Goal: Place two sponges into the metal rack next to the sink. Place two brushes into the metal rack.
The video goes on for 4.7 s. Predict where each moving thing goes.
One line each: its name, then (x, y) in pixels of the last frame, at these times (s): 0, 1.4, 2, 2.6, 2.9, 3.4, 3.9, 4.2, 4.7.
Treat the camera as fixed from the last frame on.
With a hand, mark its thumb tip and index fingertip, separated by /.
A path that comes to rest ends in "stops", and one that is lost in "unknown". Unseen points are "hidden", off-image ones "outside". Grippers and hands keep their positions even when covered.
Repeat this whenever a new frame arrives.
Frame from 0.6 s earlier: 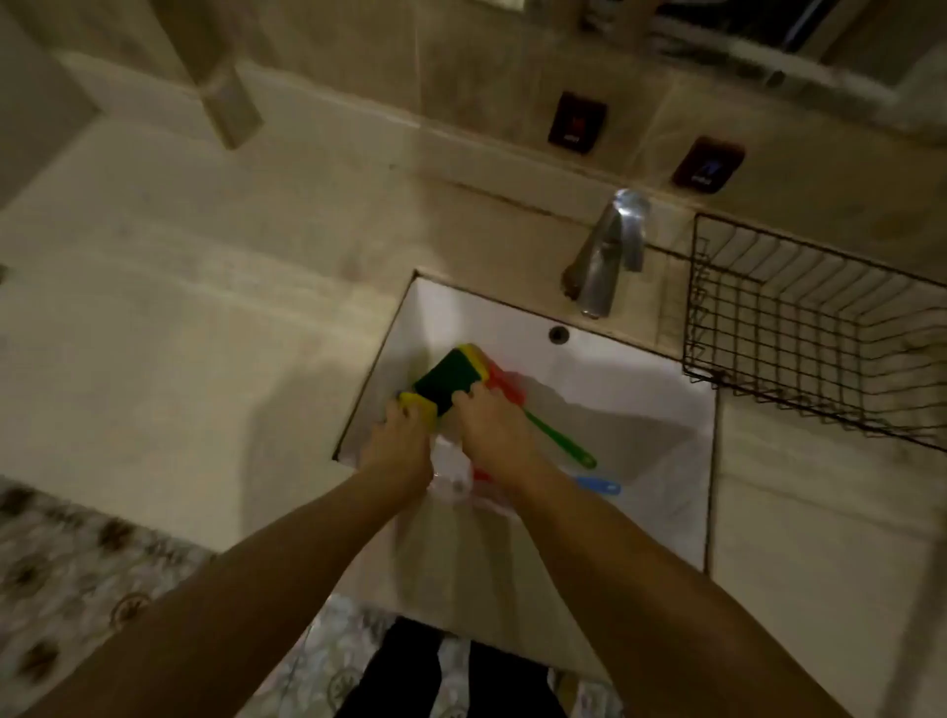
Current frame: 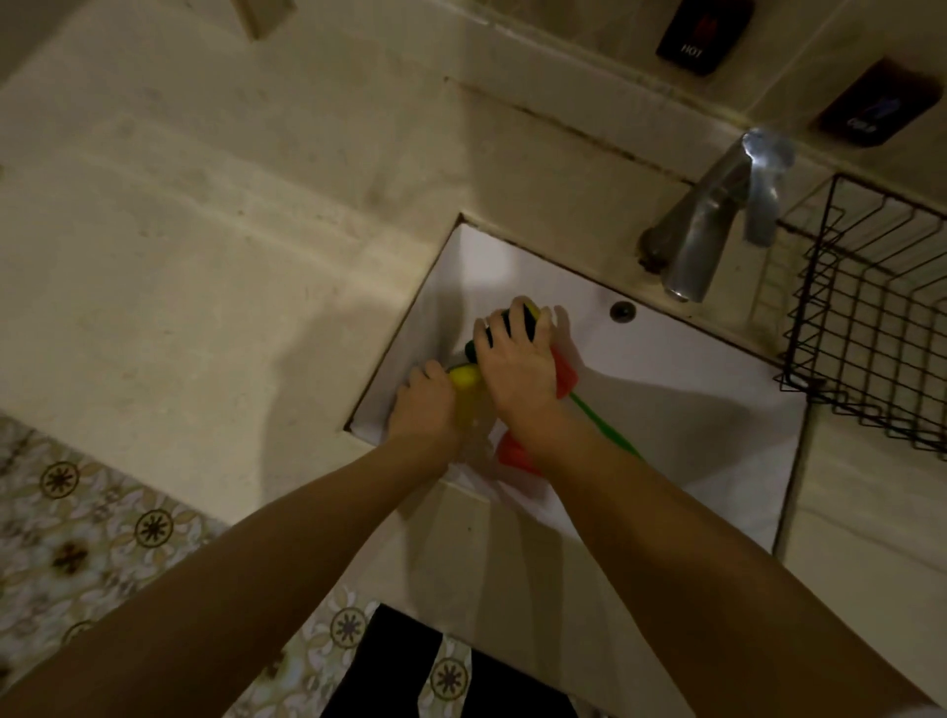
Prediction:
green and yellow sponge: (465, 385) outside (922, 350) (859, 334) (879, 324) outside (911, 265) (894, 264) (894, 264)
green and yellow sponge: (503, 332) outside (938, 328) (820, 274) (842, 276) (843, 303) stops
red sponge brush with blue handle: (521, 454) (521, 454) (521, 454) (521, 454) (521, 454) (521, 454) (521, 454) (521, 454) (551, 466)
left hand: (445, 406)/(431, 378) (946, 491)/outside (924, 390)/(934, 299) (881, 357)/(842, 304) (894, 350)/(864, 291) outside/(935, 234) (898, 307)/(911, 247) (893, 347)/(870, 346) (598, 459)/(599, 472)
right hand: (496, 352)/(493, 325) outside (927, 353)/outside (823, 295)/(836, 251) (870, 310)/(893, 251) (901, 367)/(914, 336) (909, 370)/(920, 336) outside/(935, 350) (636, 457)/(630, 461)

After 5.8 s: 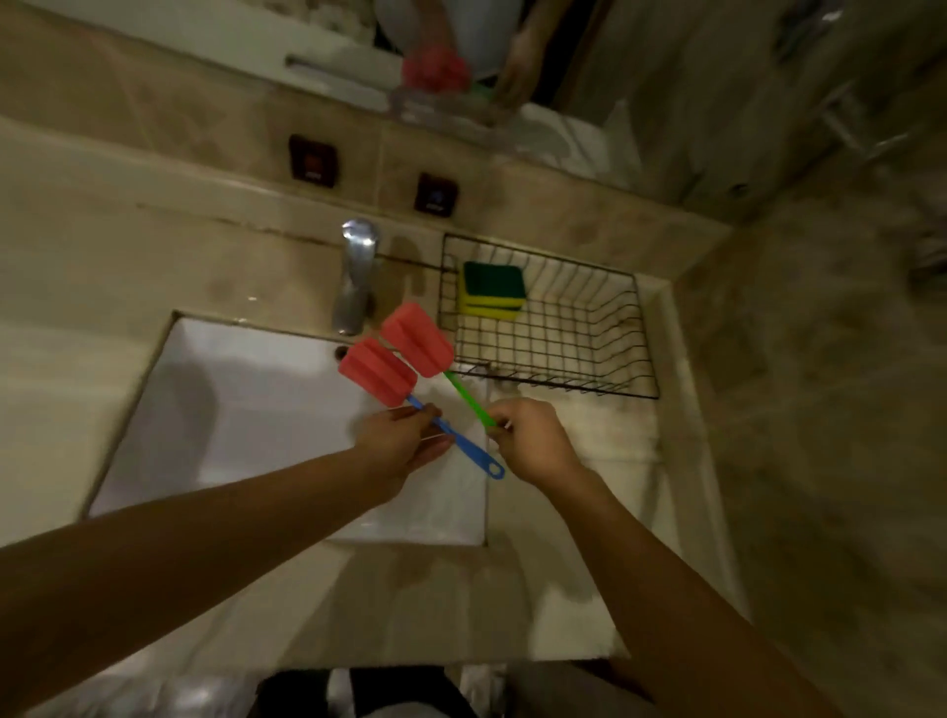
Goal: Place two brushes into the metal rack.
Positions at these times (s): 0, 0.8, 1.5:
red sponge brush with green handle: (448, 375) (510, 334) (508, 312)
red sponge brush with blue handle: (416, 403) (510, 371) (519, 345)
left hand: (435, 410)/(441, 416) (527, 372)/(531, 377) (543, 357)/(544, 343)
right hand: (502, 437)/(497, 440) (564, 341)/(552, 337) (523, 345)/(516, 341)

